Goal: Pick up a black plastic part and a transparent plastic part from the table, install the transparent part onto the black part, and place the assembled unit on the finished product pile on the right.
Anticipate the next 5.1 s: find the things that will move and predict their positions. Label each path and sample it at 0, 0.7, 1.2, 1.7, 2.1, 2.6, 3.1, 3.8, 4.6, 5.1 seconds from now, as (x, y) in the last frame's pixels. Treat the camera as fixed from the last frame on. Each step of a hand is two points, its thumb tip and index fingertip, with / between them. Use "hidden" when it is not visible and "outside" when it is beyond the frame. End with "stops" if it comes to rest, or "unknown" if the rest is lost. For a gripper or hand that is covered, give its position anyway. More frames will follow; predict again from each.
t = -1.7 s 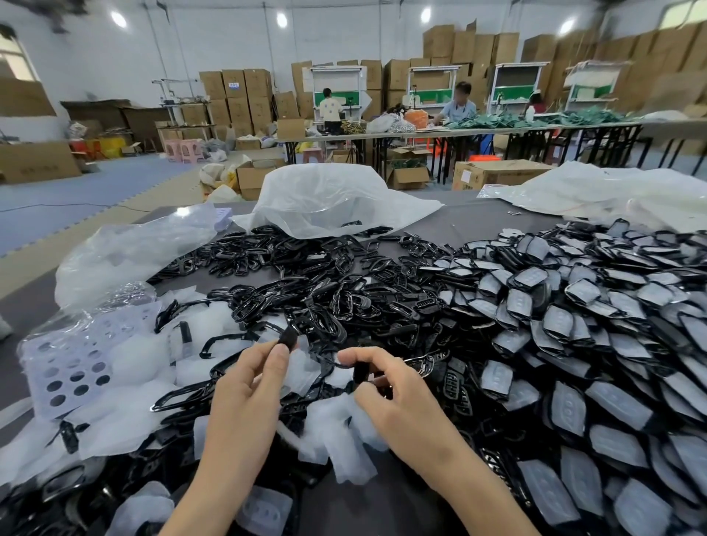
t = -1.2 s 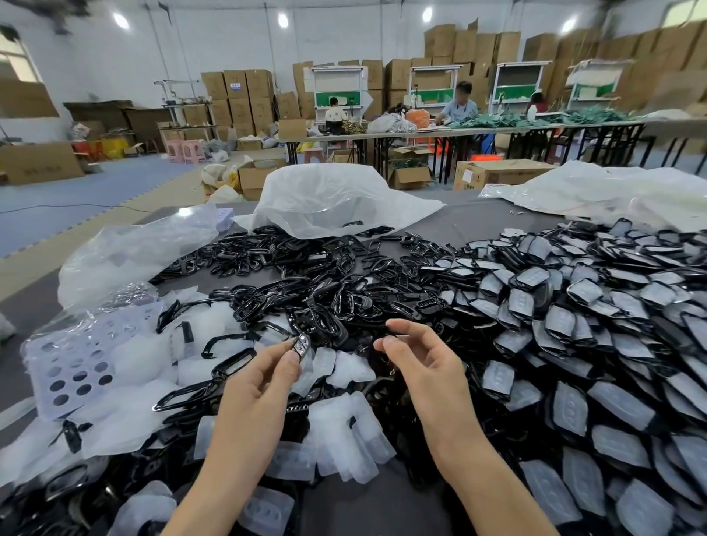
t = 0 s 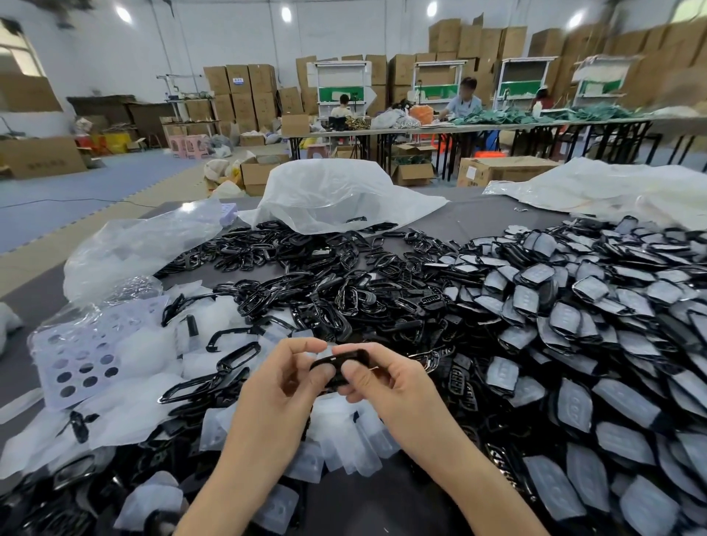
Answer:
black plastic key fob shell: (340, 365) (393, 340) (380, 340) (388, 339) (361, 349) (333, 361) (352, 357) (357, 362) (378, 374) (367, 375)
translucent plastic cover: hidden hidden (337, 363) (345, 367) (357, 378) (335, 365) (347, 360) (352, 363) (379, 377) (370, 379)
left hand: (330, 368)/(331, 350) (346, 403)/(348, 378) (321, 365)/(340, 352) (350, 382)/(360, 356) (342, 369)/(349, 362) (325, 353)/(318, 354) (334, 361)/(348, 357) (333, 363)/(347, 361) (361, 395)/(383, 377) (350, 370)/(356, 353)
right hand: (346, 363)/(328, 352) (384, 337)/(383, 324) (377, 341)/(375, 329) (388, 340)/(388, 330) (357, 358)/(361, 353) (351, 359)/(341, 356) (359, 351)/(346, 343) (366, 353)/(340, 351) (366, 355)/(391, 369) (355, 355)/(375, 371)

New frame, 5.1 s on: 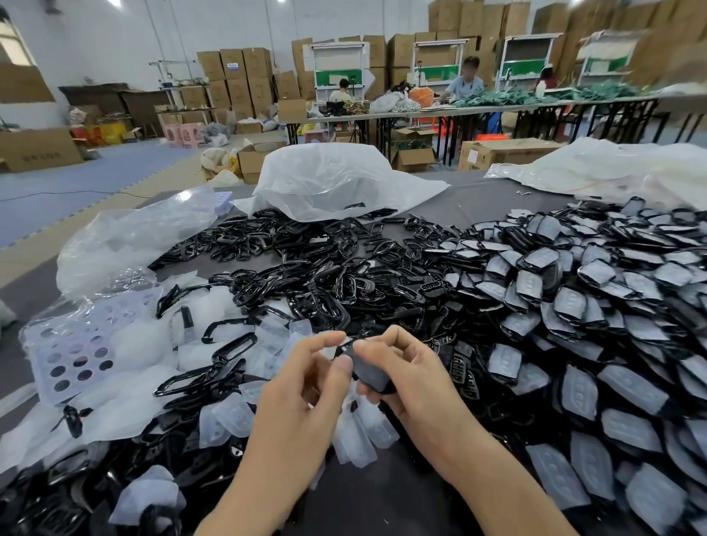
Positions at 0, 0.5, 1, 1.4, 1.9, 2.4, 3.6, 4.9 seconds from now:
black plastic key fob shell: (365, 366) (339, 356) hidden hidden hidden hidden hidden hidden
translucent plastic cover: (368, 370) (339, 356) hidden hidden hidden hidden hidden hidden
black plastic key fob shell: hidden hidden hidden hidden (340, 307) (402, 323) (364, 376) (341, 364)
left hand: (346, 361)/(352, 344) (318, 353)/(336, 358) (407, 437)/(406, 390) (313, 389)/(307, 369) (280, 339)/(274, 362) (293, 377)/(305, 363) (320, 355)/(337, 342) (341, 368)/(341, 344)
right hand: (352, 346)/(373, 362) (354, 353)/(332, 340) (564, 249)/(599, 251) (376, 312)/(368, 279) (341, 307)/(346, 306) (393, 334)/(384, 318) (369, 365)/(355, 367) (361, 346)/(330, 337)

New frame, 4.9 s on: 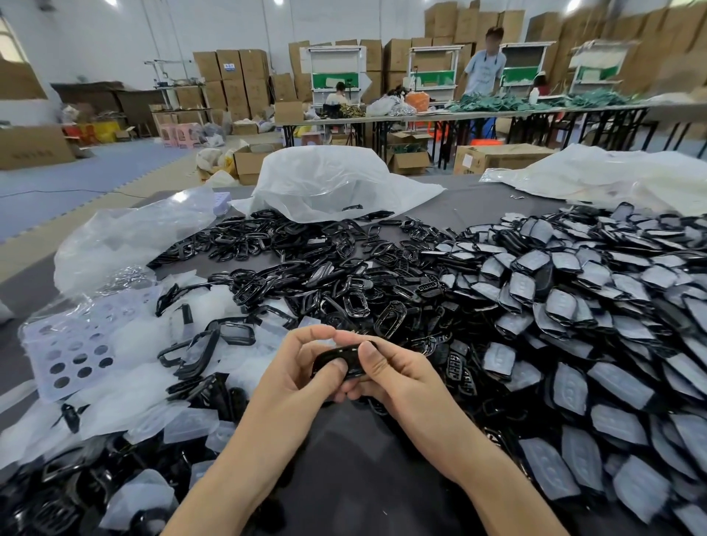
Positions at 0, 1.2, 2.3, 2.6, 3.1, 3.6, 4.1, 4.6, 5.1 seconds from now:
black plastic key fob shell: (342, 360) (397, 326) (357, 332) (344, 345) (349, 345) (351, 343) (361, 349) (345, 354) (359, 351)
translucent plastic cover: hidden (319, 341) (357, 356) (344, 351) (350, 348) (350, 347) (357, 349) (342, 354) (355, 351)
left hand: (342, 364)/(342, 341) (316, 340)/(313, 358) (341, 345)/(344, 344) (330, 342)/(327, 339) (337, 357)/(345, 329) (346, 357)/(363, 349) (330, 351)/(359, 332) (354, 358)/(361, 340) (336, 354)/(345, 351)
right hand: (362, 343)/(331, 334) (399, 323)/(395, 313) (360, 339)/(357, 324) (355, 343)/(343, 331) (352, 352)/(347, 330) (351, 350)/(348, 327) (355, 348)/(349, 325) (353, 345)/(335, 331) (351, 352)/(351, 335)

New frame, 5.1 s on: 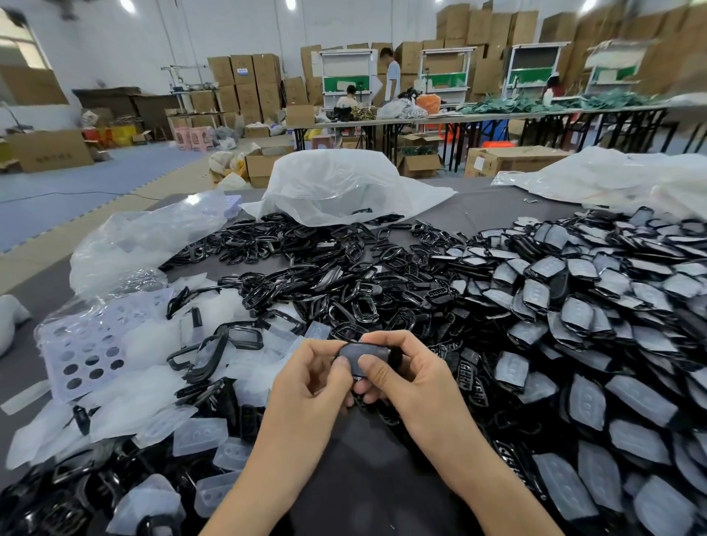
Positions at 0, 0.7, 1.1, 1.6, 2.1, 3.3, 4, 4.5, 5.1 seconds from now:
black plastic key fob shell: (368, 359) (378, 363) (371, 365) (370, 365) (371, 361) (389, 364) (363, 361) hidden hidden
translucent plastic cover: (363, 359) (375, 363) (368, 365) (369, 366) (369, 362) (389, 367) (363, 361) hidden hidden
left hand: (344, 362)/(354, 359) (344, 363)/(368, 347) (346, 362)/(359, 358) (356, 367)/(364, 373) (347, 361)/(360, 361) (350, 360)/(363, 343) (330, 353)/(347, 336) (389, 408)/(382, 375) (348, 405)/(354, 388)
right hand: (360, 361)/(359, 343) (359, 357)/(359, 349) (366, 360)/(354, 350) (370, 356)/(355, 342) (369, 352)/(359, 349) (377, 347)/(402, 363) (378, 366)/(358, 365) (531, 286)/(569, 256) (365, 329)/(364, 332)

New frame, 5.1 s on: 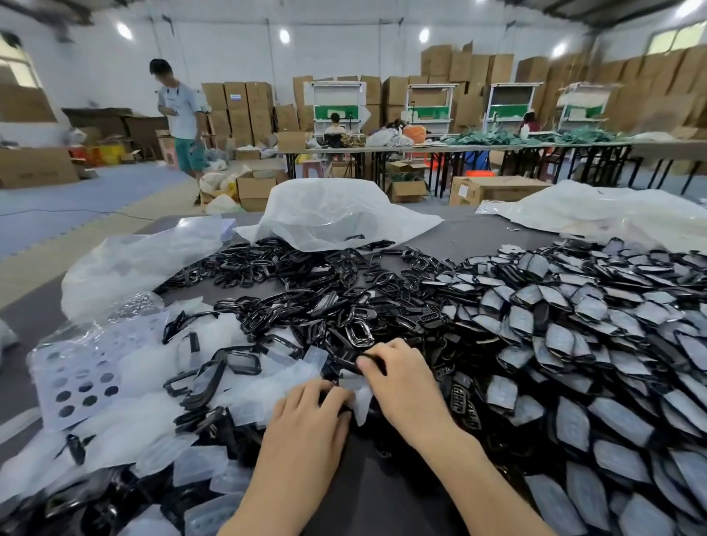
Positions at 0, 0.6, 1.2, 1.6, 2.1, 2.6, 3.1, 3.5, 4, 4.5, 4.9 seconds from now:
black plastic key fob shell: (362, 364) (391, 358) (369, 363) (366, 363) (334, 377) (364, 371) (380, 364) (341, 385) (376, 360) (380, 355) (382, 352)
translucent plastic cover: hidden hidden hidden hidden hidden hidden hidden hidden hidden (346, 374) (345, 392)
left hand: (345, 430)/(351, 413) (331, 377)/(345, 371) (351, 399)/(354, 391) (344, 382)/(351, 369) (338, 377)/(330, 351) (312, 373)/(311, 352) (290, 385)/(290, 390) (328, 379)/(333, 377) (310, 367)/(325, 364) (334, 373)/(337, 369) (357, 390)/(360, 391)
right hand: (362, 354)/(360, 356) (400, 360)/(397, 343) (381, 368)/(378, 358) (381, 369)/(379, 358) (357, 376)/(345, 364) (365, 374)/(364, 360) (380, 365)/(381, 353) (345, 386)/(341, 374) (380, 367)/(375, 351) (380, 362)/(383, 351) (386, 361)/(386, 349)

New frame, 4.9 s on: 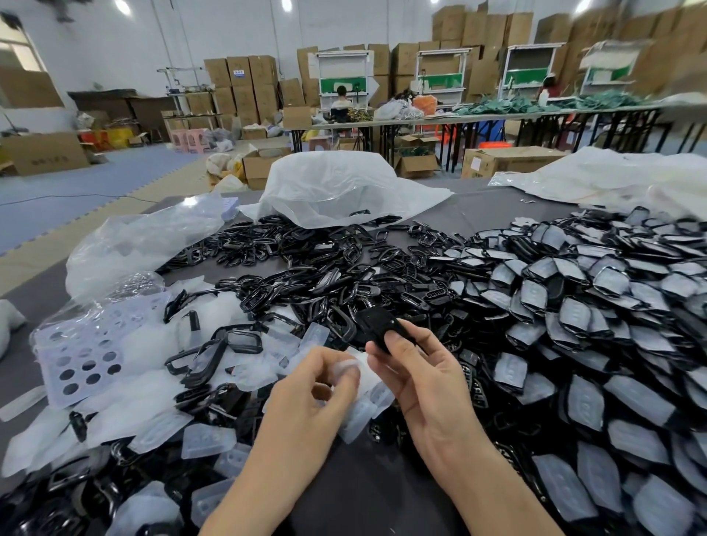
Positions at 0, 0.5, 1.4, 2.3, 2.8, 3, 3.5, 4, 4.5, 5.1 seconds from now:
black plastic key fob shell: (382, 329) (368, 352) (359, 356) (374, 383) (395, 363) (392, 368) (349, 365) hidden hidden hidden
translucent plastic cover: (344, 370) (353, 363) (353, 358) (374, 385) (395, 365) (392, 370) (349, 365) hidden hidden hidden
left hand: (357, 369)/(359, 370) (340, 355)/(349, 351) (340, 364)/(349, 347) (348, 366)/(373, 355) (389, 419)/(425, 396) (350, 373)/(366, 354) (326, 356)/(338, 361) (387, 414)/(385, 394) (293, 378)/(293, 364) (329, 377)/(336, 343)
right hand: (386, 339)/(387, 326) (358, 356)/(361, 348) (362, 348)/(352, 342) (359, 369)/(365, 372) (386, 348)/(407, 363) (379, 349)/(402, 363) (356, 370)/(340, 346) (584, 273)/(630, 257) (335, 327)/(334, 291) (401, 307)/(388, 305)

